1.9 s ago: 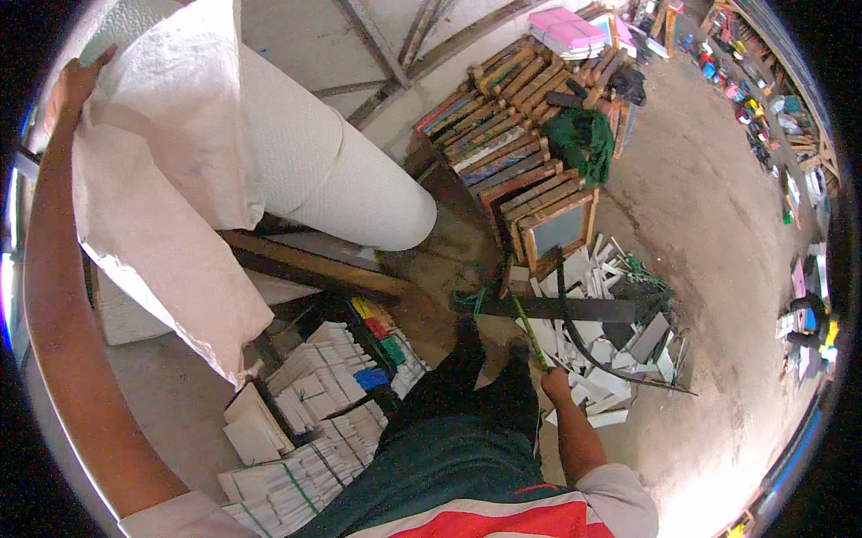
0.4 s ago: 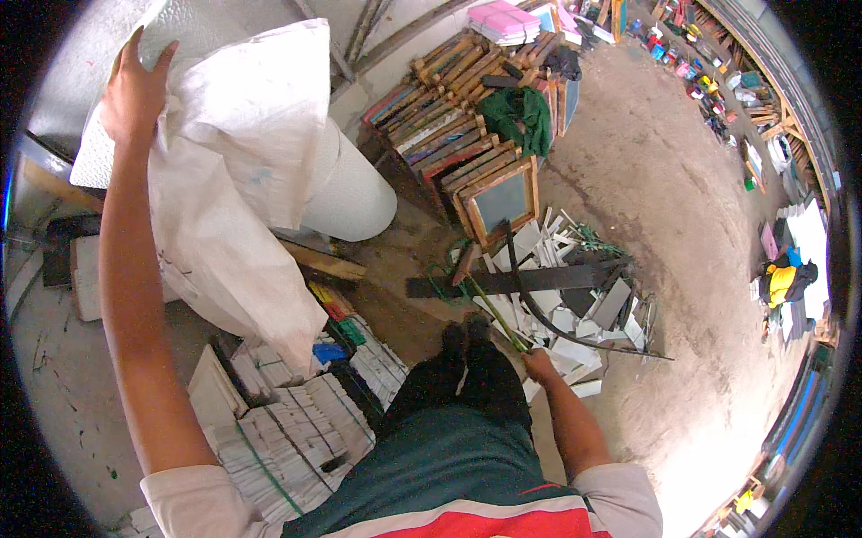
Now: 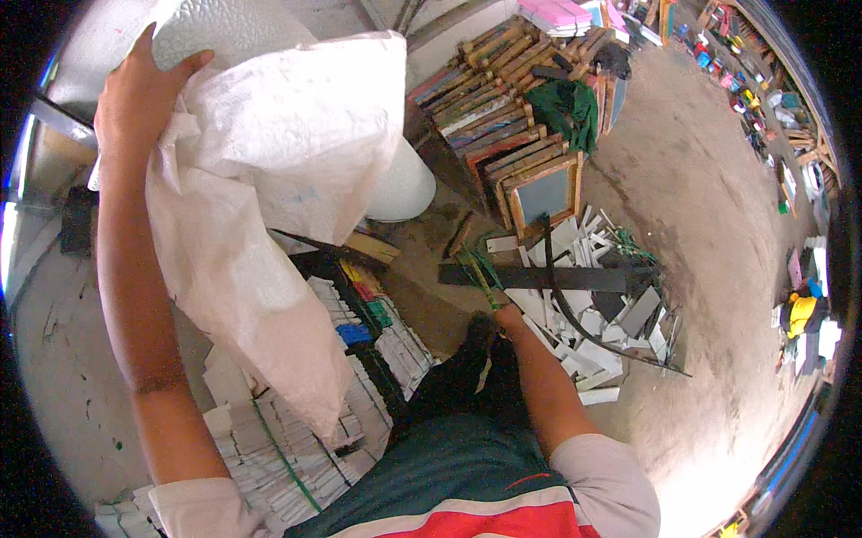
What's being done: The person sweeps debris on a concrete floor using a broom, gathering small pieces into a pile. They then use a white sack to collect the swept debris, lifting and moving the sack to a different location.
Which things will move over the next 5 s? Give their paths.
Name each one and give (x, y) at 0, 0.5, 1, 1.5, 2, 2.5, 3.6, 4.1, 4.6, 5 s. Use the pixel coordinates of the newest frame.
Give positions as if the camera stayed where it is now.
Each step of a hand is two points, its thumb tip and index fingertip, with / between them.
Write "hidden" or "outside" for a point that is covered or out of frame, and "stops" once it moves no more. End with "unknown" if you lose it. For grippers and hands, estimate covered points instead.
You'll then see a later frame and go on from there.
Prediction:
empty white woven sack: (263, 195) (226, 201) (216, 182) (241, 200) (433, 246) (488, 178) (543, 143) (558, 158) stops
broom with green handle: (482, 280) (495, 275) (490, 278) (507, 303) (559, 338) (557, 342) (573, 330) stops
green plastic strap: (471, 264) (471, 264) (471, 264) (471, 264) (471, 264) (471, 264) (471, 264) (471, 264) (514, 281) (528, 285)
large white foam roll: (317, 114) (309, 109) (267, 184) stops
left hand: (193, 56)/(149, 33) (153, 81)/(126, 71) (148, 81)/(127, 66) (117, 126)/(101, 129) (419, 223)/(407, 184) (452, 97)/(456, 82) (528, 191)/(529, 174) (507, 297)/(502, 285) (513, 287)/(515, 276) (512, 293)/(509, 291)
right hand: (490, 314)/(498, 318) (504, 313)/(506, 321) (506, 315)/(512, 321) (522, 337)/(525, 339) (566, 384)/(574, 388) (564, 403)/(568, 401) (568, 413)/(570, 412) (574, 400)/(571, 405) (571, 406)/(567, 415) (571, 410)/(567, 419)

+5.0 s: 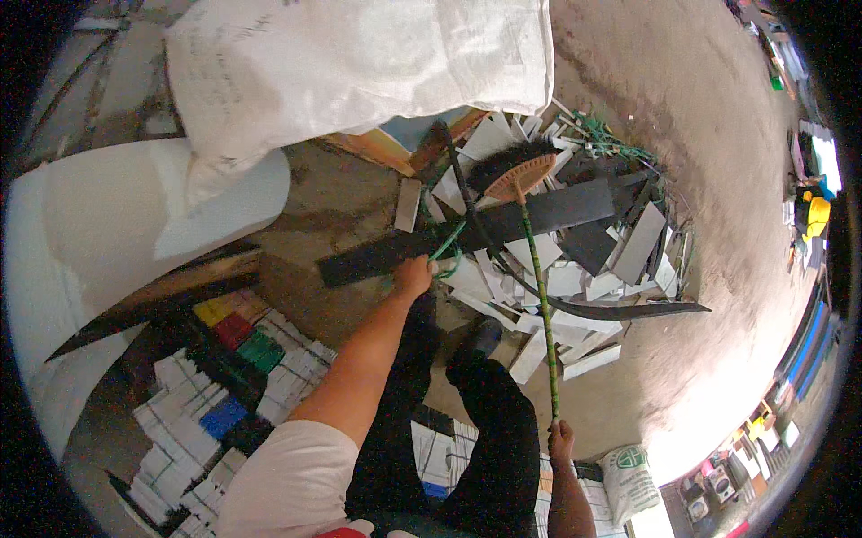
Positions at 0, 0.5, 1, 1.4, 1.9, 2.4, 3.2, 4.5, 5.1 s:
broom with green handle: (539, 282) (557, 331) (581, 440) (567, 479) (552, 504) (540, 495) outside hidden hidden
green plastic strap: (446, 253) (394, 338) (553, 438) (581, 477) (582, 493) (587, 509) (650, 523) (656, 526) (644, 513)
left hand: (429, 263)/(424, 258) (407, 347)/(401, 355) (531, 458)/(513, 458) (558, 487)/(540, 488) (563, 505)/(547, 504) (577, 516)/(562, 515) (705, 503)/(699, 505) (671, 516)/(666, 520) (649, 495)/(651, 487)
right hand: (556, 419)/(552, 431) (578, 474)/(577, 476) (554, 526)/(554, 524) outside outside (505, 528)/(503, 526) (586, 533)/(576, 530) (658, 524)/(656, 518) (642, 513)/(640, 511)

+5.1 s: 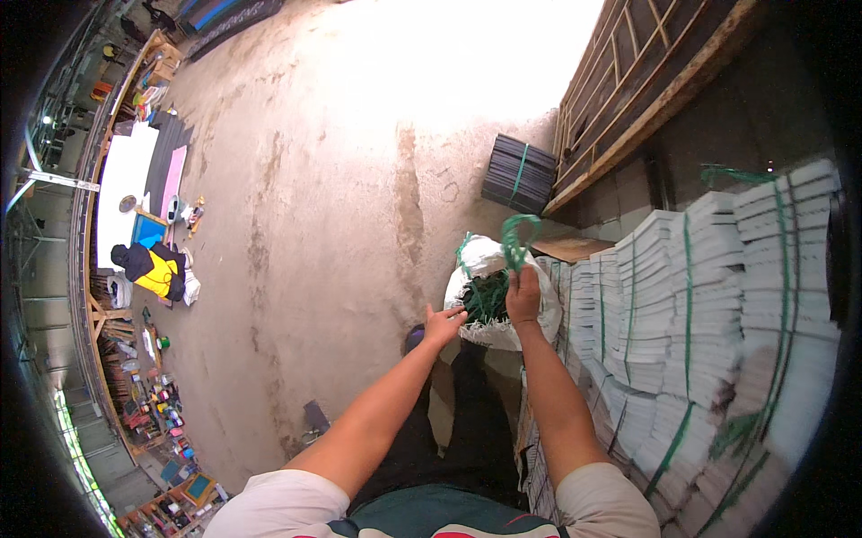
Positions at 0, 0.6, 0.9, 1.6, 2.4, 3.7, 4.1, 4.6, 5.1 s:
green plastic strap: (517, 242) (497, 296) hidden hidden hidden hidden hidden hidden hidden
left hand: (467, 315)/(460, 305) (476, 324)/(462, 308) (474, 327)/(463, 315) (455, 320)/(443, 313) (467, 330)/(461, 316) (425, 358)/(423, 359) (370, 415)/(372, 414) (365, 496)/(372, 494) (359, 522)/(367, 519)
right hand: (510, 275)/(515, 269) (508, 307)/(514, 298) (499, 287)/(506, 282) (525, 320)/(532, 321) (476, 273)/(483, 269) (457, 330)/(458, 320) (379, 394)/(375, 382) (331, 489)/(324, 482) (318, 508)/(314, 503)

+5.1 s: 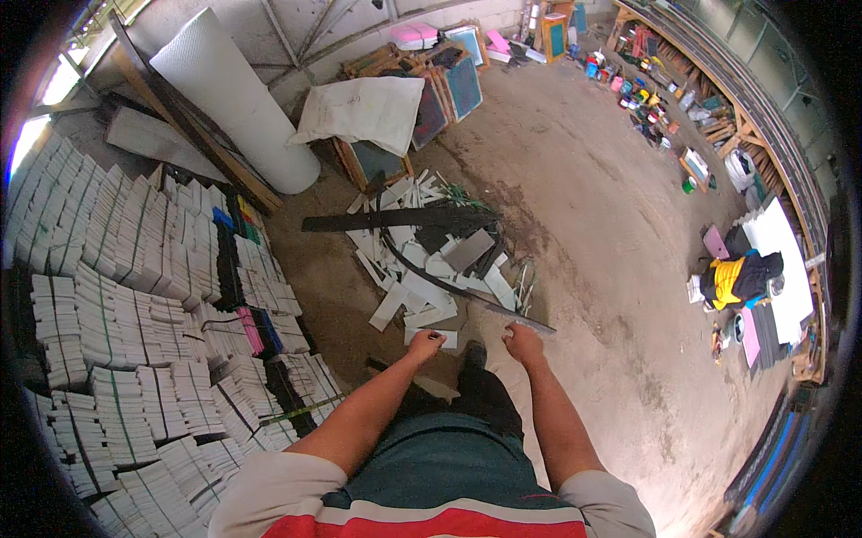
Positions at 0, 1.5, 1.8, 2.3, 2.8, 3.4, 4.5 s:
empty white woven sack: (361, 112) (361, 112) (361, 112) (361, 112) (347, 96) (351, 114) (379, 167)
left hand: (446, 337)/(439, 337) (298, 196)/(299, 199) (292, 178)/(292, 182) (308, 145)/(309, 151) (312, 107)/(316, 95) (296, 99)/(309, 93) (318, 138)/(329, 135)
right hand: (504, 337)/(509, 328) (324, 182)/(331, 177) (312, 168)/(325, 161) (353, 148)/(369, 147) (319, 113)/(330, 111) (362, 108)/(387, 121) (397, 186)/(412, 194)

